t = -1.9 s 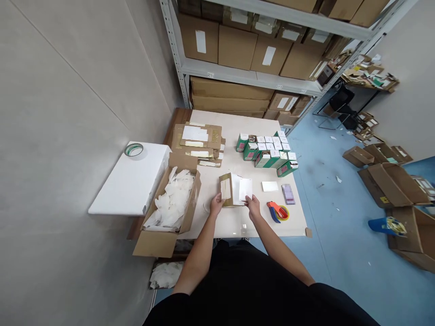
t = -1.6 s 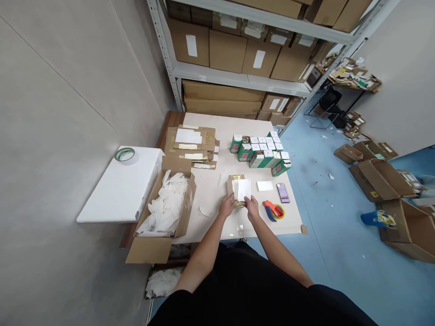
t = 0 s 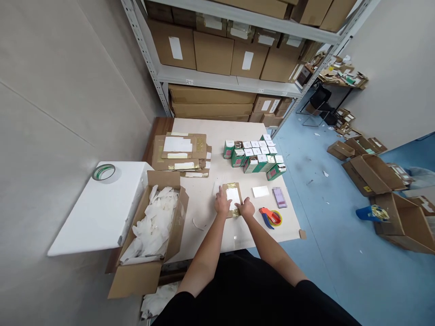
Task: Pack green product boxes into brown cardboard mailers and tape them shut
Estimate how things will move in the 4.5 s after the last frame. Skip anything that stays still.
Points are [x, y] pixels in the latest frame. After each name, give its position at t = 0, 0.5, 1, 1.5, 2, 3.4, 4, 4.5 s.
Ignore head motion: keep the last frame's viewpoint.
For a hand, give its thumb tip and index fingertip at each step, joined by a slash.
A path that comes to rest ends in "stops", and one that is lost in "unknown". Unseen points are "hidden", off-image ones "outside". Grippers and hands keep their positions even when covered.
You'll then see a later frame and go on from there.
taped brown cardboard mailer: [232, 199] [226, 200] [220, 203] [232, 204] [223, 247] hidden hidden hidden
left hand: [230, 199]/[224, 189] [230, 203]/[227, 195] [221, 216]/[212, 205] [235, 221]/[222, 210] [236, 268]/[213, 257] unknown
right hand: [235, 203]/[243, 202] [235, 208]/[236, 205] [230, 215]/[230, 212] [246, 213]/[244, 206] [243, 247]/[237, 235] unknown

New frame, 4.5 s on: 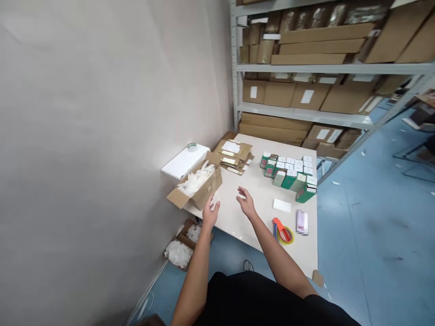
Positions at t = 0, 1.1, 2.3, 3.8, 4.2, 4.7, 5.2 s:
orange and blue tape dispenser: [282, 232] hidden [276, 191] [272, 196] [265, 197] [252, 179] [217, 168]
left hand: [219, 201]/[214, 193] [254, 200]/[255, 196] [274, 190]/[276, 191] [274, 184]/[274, 189] [265, 173]/[266, 177] [235, 170]/[238, 160] [181, 157]/[178, 149]

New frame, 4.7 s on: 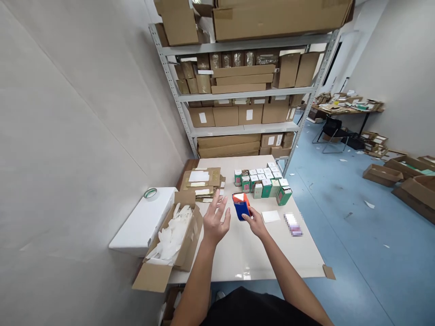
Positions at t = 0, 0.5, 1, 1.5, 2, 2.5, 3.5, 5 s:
orange and blue tape dispenser: [242, 206] [198, 210] [155, 218] [148, 223] [147, 217] stops
green product box: [284, 196] [284, 196] [284, 196] [284, 196] [284, 196] [284, 196] [277, 193] [231, 227]
left hand: [229, 210]/[228, 197] [150, 222]/[142, 212] [90, 266]/[87, 258] [113, 245]/[113, 236] [193, 201]/[193, 194] [250, 192]/[251, 187] [278, 195]/[273, 189] [229, 225]/[226, 216]
right hand: [242, 214]/[242, 210] [194, 219]/[196, 216] [151, 227]/[152, 224] [147, 227]/[143, 220] [212, 211]/[211, 210] [271, 202]/[272, 199] [281, 195]/[281, 189] [234, 226]/[235, 227]

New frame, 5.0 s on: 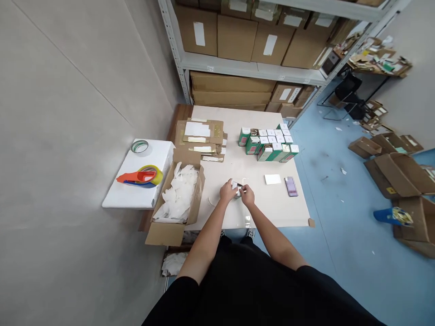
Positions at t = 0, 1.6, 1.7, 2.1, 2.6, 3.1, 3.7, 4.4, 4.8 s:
pink tumbler: hidden [239, 187] [242, 183] [260, 173] [272, 169] [285, 160] [284, 157] [273, 159] [271, 163]
left hand: [236, 188]/[232, 179] [237, 198]/[235, 184] [238, 198]/[236, 184] [239, 195]/[232, 172] [284, 168]/[262, 135] [294, 157]/[259, 122] [301, 154]/[257, 118] [289, 153]/[254, 121] [289, 158]/[256, 123]
right hand: [241, 189]/[241, 190] [239, 188]/[243, 183] [244, 181]/[248, 176] [263, 162]/[269, 157] [279, 157]/[279, 140] [278, 180]/[291, 142] [279, 176]/[298, 142] [271, 180]/[290, 143] [267, 179]/[288, 145]

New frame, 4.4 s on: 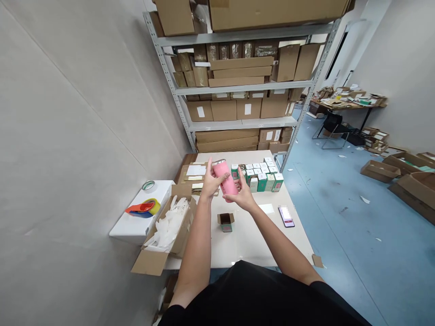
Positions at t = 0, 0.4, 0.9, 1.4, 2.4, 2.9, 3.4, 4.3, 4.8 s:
green product box: [226, 222] [226, 222] [226, 222] [226, 222] [226, 222] [224, 220] [225, 220] [224, 220] [223, 211]
pink tumbler: [225, 179] [224, 182] [223, 181] [224, 181] [217, 197] [221, 211] [225, 220] hidden hidden
left hand: [229, 172]/[210, 156] [230, 176]/[210, 157] [225, 174]/[206, 156] [224, 177]/[204, 161] [220, 193]/[214, 184] [223, 211]/[218, 203] [226, 225]/[225, 218] [221, 219]/[221, 217] [221, 211]/[221, 207]
right hand: [224, 195]/[241, 167] [223, 195]/[239, 169] [221, 197]/[235, 169] [222, 197]/[236, 172] [224, 210]/[227, 190] [231, 215]/[234, 221] [231, 217]/[235, 222] [227, 218]/[231, 221] [224, 210]/[227, 211]

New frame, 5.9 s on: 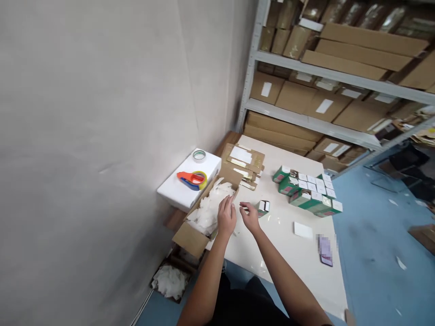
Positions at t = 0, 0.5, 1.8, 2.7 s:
orange and blue tape dispenser: [192, 179] [191, 182] [310, 255] [340, 276]
left hand: [232, 205]/[233, 196] [175, 224]/[174, 212] [283, 212]/[278, 205] [262, 191]/[257, 185]
right hand: [240, 207]/[239, 204] [192, 191]/[191, 183] [306, 265]/[302, 258] [287, 212]/[285, 204]

